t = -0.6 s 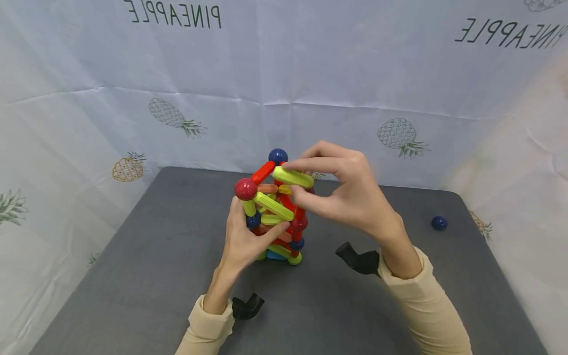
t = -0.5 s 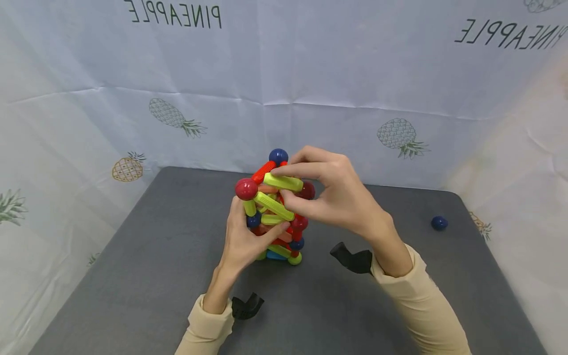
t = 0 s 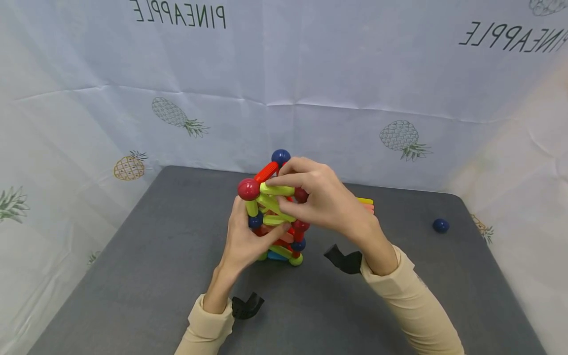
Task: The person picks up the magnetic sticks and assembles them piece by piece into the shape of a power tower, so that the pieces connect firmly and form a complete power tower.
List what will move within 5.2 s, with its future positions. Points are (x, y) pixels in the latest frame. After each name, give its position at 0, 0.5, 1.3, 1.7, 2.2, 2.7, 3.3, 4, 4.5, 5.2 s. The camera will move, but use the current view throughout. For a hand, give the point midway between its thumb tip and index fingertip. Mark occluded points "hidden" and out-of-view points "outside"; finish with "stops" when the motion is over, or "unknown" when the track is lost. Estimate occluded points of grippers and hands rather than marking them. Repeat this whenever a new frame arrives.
multicolored magnetic stick tower: (280, 213) (279, 213) (279, 213) (280, 213) (279, 213) (279, 212) (281, 211) (291, 210) (291, 210) (300, 217)
short lime green magnetic stick: (277, 189) (277, 191) (277, 191) (277, 191) (277, 191) (277, 191) (278, 188) (295, 185) (295, 186) hidden
long peach magnetic stick: hidden (358, 209) (355, 209) (356, 216) (327, 149) (294, 156) (295, 154) (307, 147) (307, 147) (322, 137)
long peach magnetic stick: (367, 207) (367, 207) (367, 207) (367, 207) (367, 207) (367, 207) (367, 207) (356, 214) (366, 170) hidden
left hand: (275, 208) (275, 208) (275, 209) (274, 208) (274, 208) (274, 208) (276, 208) (290, 220) (288, 224) (308, 241)
right hand: (272, 195) (323, 166) (354, 215) (353, 215) (328, 141) (290, 149) (343, 175) (354, 213) (364, 167) (309, 159)

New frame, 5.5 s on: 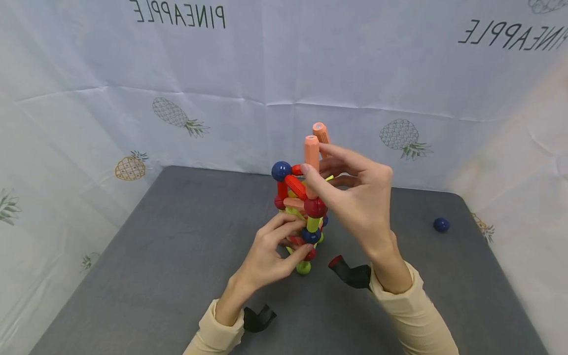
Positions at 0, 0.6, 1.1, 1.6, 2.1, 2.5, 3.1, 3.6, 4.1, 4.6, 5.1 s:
multicolored magnetic stick tower: (301, 217) (301, 216) (297, 215) (311, 207) (315, 207) (311, 210) (308, 211) (315, 206) stops
short lime green magnetic stick: hidden (326, 184) (319, 182) (320, 171) (322, 170) stops
long peach magnetic stick: (323, 138) (323, 143) (311, 143) (306, 140) (309, 140) (310, 132) (313, 127) stops
long peach magnetic stick: (311, 167) (314, 165) (308, 167) (328, 157) (332, 155) (326, 137) (328, 142) (333, 155) (331, 152) (330, 156) (333, 158)
long yellow magnetic stick: (354, 198) (354, 198) (354, 198) (356, 202) (389, 142) (312, 160) (310, 158) (306, 160) (302, 153) stops
dark blue magnetic ball: (441, 225) (441, 225) (441, 225) (441, 225) (441, 225) (441, 225) (441, 225) (440, 223) (440, 222) (416, 167) (338, 108)
left hand: (310, 242) (279, 186) (284, 209) (299, 222) (304, 222) (302, 223) (303, 224) (303, 220) (299, 222) stops
right hand: (311, 159) (339, 149) (351, 188) (357, 200) (395, 134) (313, 156) (307, 155) (402, 154) (442, 223) (415, 164) (337, 110)

